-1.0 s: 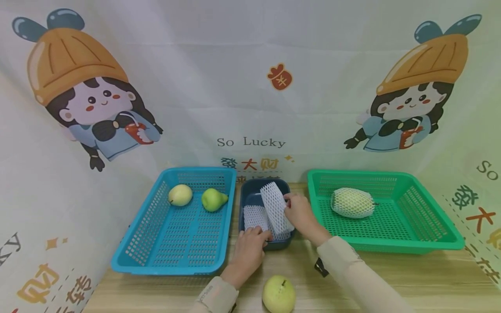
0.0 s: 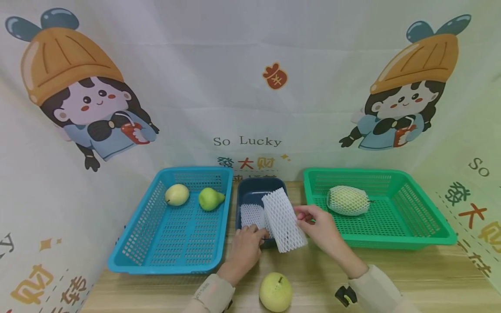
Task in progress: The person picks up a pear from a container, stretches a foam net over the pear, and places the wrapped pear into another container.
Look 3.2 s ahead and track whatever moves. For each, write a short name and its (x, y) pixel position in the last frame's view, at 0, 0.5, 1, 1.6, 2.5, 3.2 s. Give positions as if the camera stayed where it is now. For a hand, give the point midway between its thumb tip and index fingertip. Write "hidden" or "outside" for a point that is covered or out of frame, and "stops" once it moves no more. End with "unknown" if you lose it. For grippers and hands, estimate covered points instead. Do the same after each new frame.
white foam net sleeve: (284, 221) (287, 235) (280, 253) (279, 264) (280, 270) (281, 271)
left hand: (257, 234) (258, 233) (255, 234) (252, 233) (260, 279) (266, 282)
right hand: (287, 211) (290, 224) (286, 239) (281, 254) (281, 258) (269, 270)

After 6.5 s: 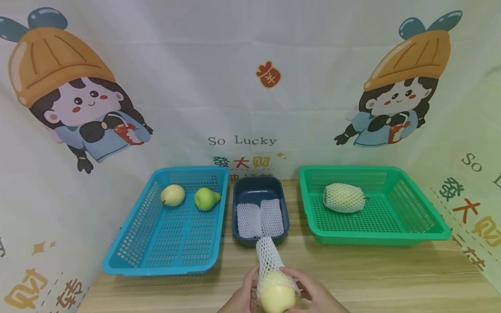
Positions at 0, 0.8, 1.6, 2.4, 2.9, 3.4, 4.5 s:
yellow pear: (278, 294) (277, 289) (274, 275) (282, 279) (283, 290) (293, 296) (289, 290)
white foam net sleeve: (272, 270) (272, 266) (274, 262) (278, 275) (280, 290) (289, 294) (285, 290)
left hand: (258, 279) (263, 279) (261, 269) (270, 280) (249, 267) (256, 278) (256, 276)
right hand: (274, 278) (272, 272) (274, 267) (286, 269) (290, 272) (299, 268) (297, 281)

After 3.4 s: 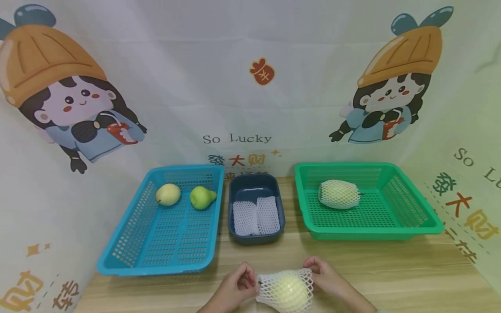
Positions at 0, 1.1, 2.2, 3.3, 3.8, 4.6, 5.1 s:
yellow pear: (290, 292) (285, 286) (280, 280) (276, 276) (276, 275) (274, 271) (276, 267)
white foam net sleeve: (285, 290) (281, 286) (281, 280) (273, 275) (272, 274) (272, 270) (274, 266)
left hand: (252, 275) (253, 274) (251, 275) (248, 273) (247, 270) (234, 259) (207, 254)
right hand: (295, 264) (293, 277) (292, 267) (267, 271) (269, 269) (267, 262) (269, 260)

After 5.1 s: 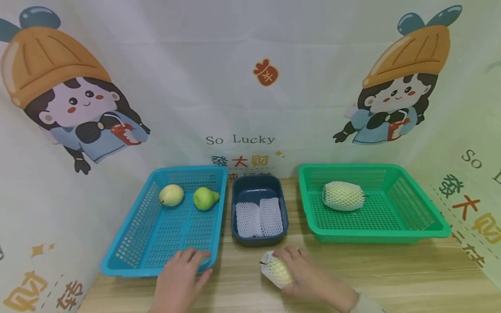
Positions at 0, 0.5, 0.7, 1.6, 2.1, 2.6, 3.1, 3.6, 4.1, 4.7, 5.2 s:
yellow pear: (279, 270) (289, 255) (299, 244) (332, 198) (331, 200) (335, 214) (341, 217) stops
white foam net sleeve: (277, 269) (287, 253) (296, 243) (330, 198) (329, 200) (335, 215) (341, 218) stops
right hand: (272, 262) (282, 246) (290, 237) (319, 194) (319, 196) (316, 210) (318, 209) (317, 210) (308, 201) (276, 218) (263, 233)

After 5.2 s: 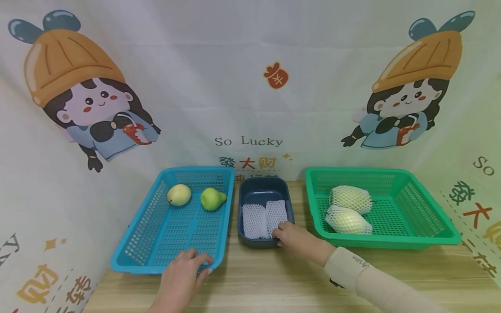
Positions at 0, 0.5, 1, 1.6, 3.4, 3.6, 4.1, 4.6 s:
green pear: (212, 199) (212, 199) (212, 199) (212, 199) hidden (210, 213) (202, 204) (201, 185)
left hand: (210, 261) (210, 261) (210, 261) (207, 231) unknown

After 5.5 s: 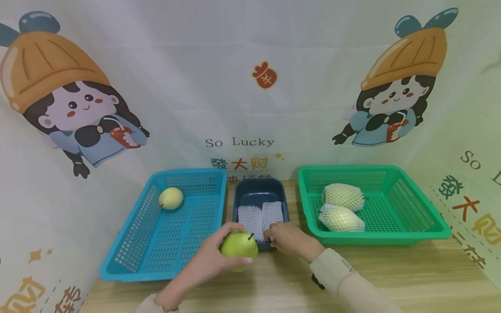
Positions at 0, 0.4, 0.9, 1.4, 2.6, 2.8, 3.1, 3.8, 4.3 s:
green pear: (239, 250) (258, 282) (267, 291) stops
left hand: (244, 239) (259, 269) (265, 276) (267, 279) (251, 237) stops
right hand: (263, 238) (263, 237) (263, 237) (263, 237) (264, 237) (264, 237) (264, 236) (261, 205) (257, 205)

